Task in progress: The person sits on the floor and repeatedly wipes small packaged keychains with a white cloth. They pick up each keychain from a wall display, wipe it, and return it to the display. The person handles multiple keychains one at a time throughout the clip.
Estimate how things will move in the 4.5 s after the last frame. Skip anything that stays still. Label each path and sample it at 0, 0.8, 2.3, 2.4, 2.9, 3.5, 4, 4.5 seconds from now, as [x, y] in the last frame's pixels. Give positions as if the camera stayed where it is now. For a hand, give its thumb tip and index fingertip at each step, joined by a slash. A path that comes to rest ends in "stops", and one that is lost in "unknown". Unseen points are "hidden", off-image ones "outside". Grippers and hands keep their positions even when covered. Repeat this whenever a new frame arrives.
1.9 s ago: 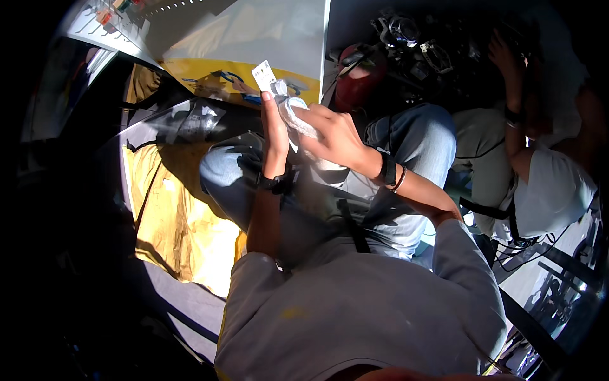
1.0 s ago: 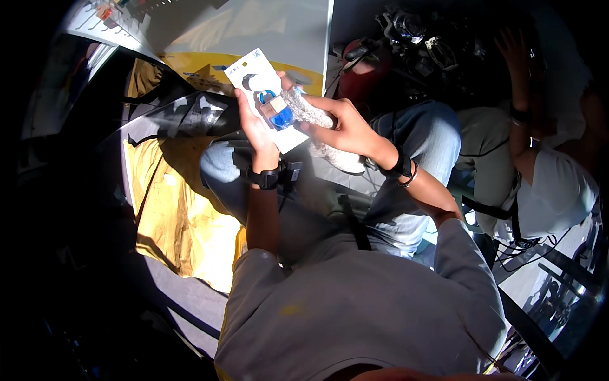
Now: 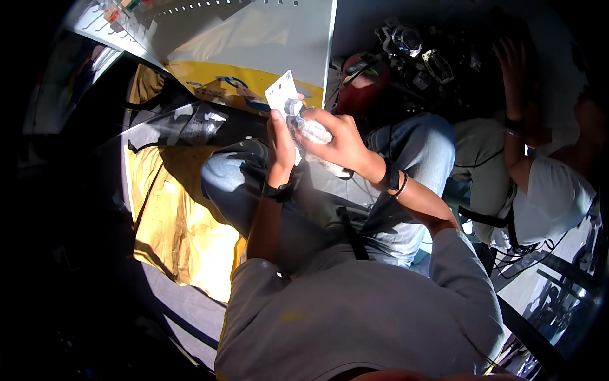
white cloth: [315, 135] [322, 117] [311, 130] [312, 128] [306, 128] [322, 125] [307, 122] [305, 127]
packaged blue keychain: [288, 114] [305, 120] [282, 117] [284, 116] [290, 112] [273, 117] [280, 112] [281, 110]
left hand: [266, 111]/[296, 96] [283, 113]/[311, 104] [259, 104]/[289, 94] [262, 105]/[289, 95] [276, 101]/[290, 94] [240, 104]/[283, 93] [265, 106]/[284, 97] [265, 102]/[289, 97]
right hand: [304, 138]/[303, 117] [312, 129]/[311, 104] [305, 134]/[307, 116] [306, 135]/[306, 116] [308, 137]/[303, 117] [312, 112]/[311, 101] [295, 138]/[295, 110] [299, 138]/[302, 116]

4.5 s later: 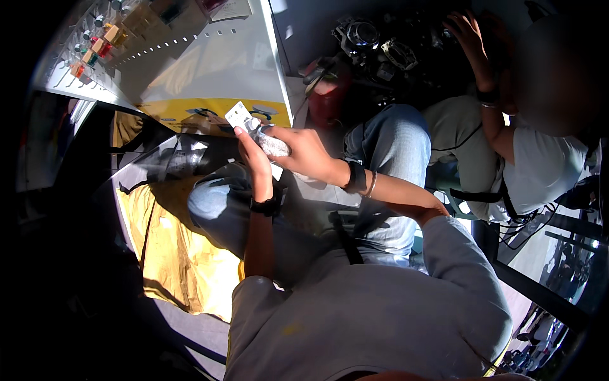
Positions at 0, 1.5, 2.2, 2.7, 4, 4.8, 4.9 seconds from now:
white cloth: [274, 146] [277, 150] [300, 160] [284, 157] [275, 147] stops
packaged blue keychain: [250, 133] [229, 149] [246, 144] [237, 127] [47, 99] [74, 66] [75, 65]
left hand: [233, 130]/[256, 119] [199, 143]/[233, 124] [213, 126]/[258, 113] [264, 131]/[236, 118] [64, 89]/[62, 89] [90, 60]/[91, 60] [92, 58]/[93, 59]
right hand: [271, 158]/[270, 136] [273, 160]/[271, 144] [278, 148]/[278, 144] [270, 148]/[270, 138] [262, 139]/[264, 131] [270, 137]/[270, 129] [271, 140]/[272, 130]

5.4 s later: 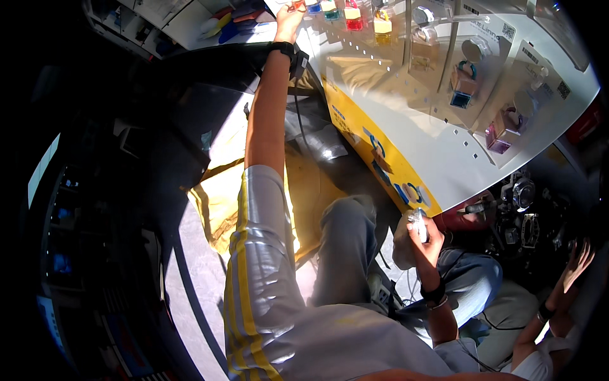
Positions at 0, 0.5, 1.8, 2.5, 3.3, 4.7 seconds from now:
white cloth: [414, 231] [409, 230] [406, 231] [428, 264] [449, 237] [447, 233]
packaged orange keychain: [297, 6] [272, 1] [220, 4] [433, 232] [435, 223] [427, 228]
left hand: outside/[307, 3] [280, 2]/[280, 8] [216, 7]/outside [434, 243]/[433, 223] [442, 246]/[455, 222] [424, 249]/[433, 228]
right hand: [409, 226]/[415, 220] [404, 226]/[411, 219] [400, 226]/[406, 219] [443, 223]/[447, 212] [438, 237]/[450, 227] [445, 241]/[441, 225]

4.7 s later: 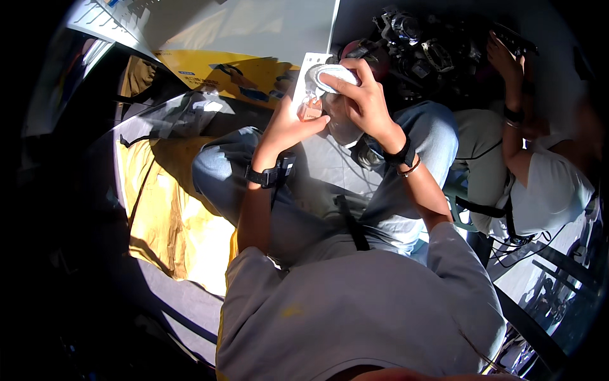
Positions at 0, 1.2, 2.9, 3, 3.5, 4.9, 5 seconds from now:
white cloth: [337, 84] [317, 107] [315, 116] [322, 106] [297, 120] [299, 112] [297, 118]
packaged orange keychain: [311, 93] [301, 85] [292, 80] [290, 86] [272, 88] [258, 96] [255, 97]
left hand: [326, 117]/[320, 93] [318, 115]/[317, 93] [289, 79]/[295, 63] [270, 77]/[301, 66] [244, 77]/[286, 71] [230, 93]/[268, 77] [230, 93]/[268, 79]
right hand: [343, 96]/[322, 79] [325, 110]/[306, 101] [319, 127]/[306, 113] [325, 119]/[308, 100] [308, 136]/[290, 128] [300, 138]/[295, 107] [301, 143]/[292, 114]

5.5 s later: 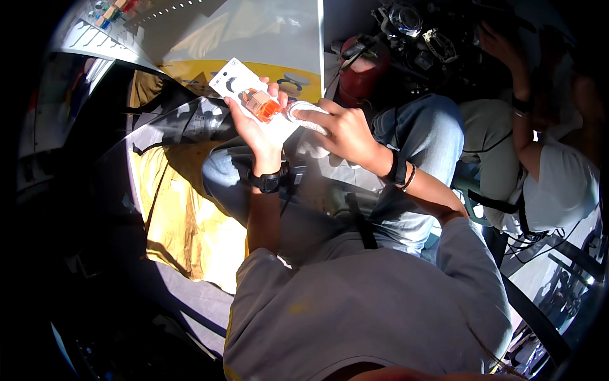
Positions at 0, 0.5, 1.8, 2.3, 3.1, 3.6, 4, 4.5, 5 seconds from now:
white cloth: [308, 119] [319, 114] [335, 97] [357, 88] [304, 135] [351, 84] [349, 95] [355, 116] [327, 116]
packaged orange keychain: [254, 100] [261, 99] [302, 88] [324, 109] [287, 100] [327, 119] [327, 96] [324, 119] [201, 74]
left hand: [226, 98]/[267, 81] [222, 96]/[273, 78] [331, 105]/[300, 75] [308, 94]/[328, 87] [263, 86]/[293, 77] [345, 131]/[332, 93] [331, 114]/[312, 80] [336, 125]/[328, 103] [218, 90]/[193, 60]
right hand: [320, 133]/[298, 116] [322, 125]/[306, 98] [326, 90]/[323, 74] [339, 77]/[334, 76] [310, 145]/[298, 135] [335, 77]/[336, 85] [338, 74]/[337, 79] [334, 81]/[339, 85] [334, 69]/[323, 79]

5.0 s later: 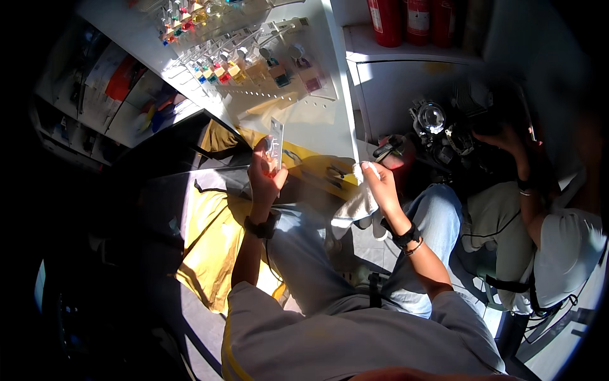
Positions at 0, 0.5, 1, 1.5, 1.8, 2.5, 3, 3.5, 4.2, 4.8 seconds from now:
white cloth: [357, 200] [352, 201] [352, 199] [351, 200] [353, 199] [349, 194] [348, 197] [347, 196] [356, 196] [366, 188]
packaged orange keychain: [274, 150] [164, 87] [172, 83] [190, 74] [189, 72] hidden hidden hidden hidden hidden
packaged purple-pink keychain: hidden outside outside outside outside outside outside outside [323, 145] [345, 187]
left hand: [283, 165]/[270, 139] [176, 91]/[166, 87] [181, 89]/[169, 84] [195, 69]/[195, 70] [195, 69]/[190, 65] [215, 33]/[194, 20] outside outside [324, 173]/[315, 119] [325, 178]/[351, 179]
right hand: [366, 164]/[358, 171] [352, 173]/[349, 182] [356, 174]/[353, 182] [355, 173]/[354, 182] [352, 174]/[350, 182] [348, 173]/[345, 178] [347, 173]/[345, 176] [343, 177]/[344, 178] [358, 169]/[349, 172] [355, 168]/[353, 169]

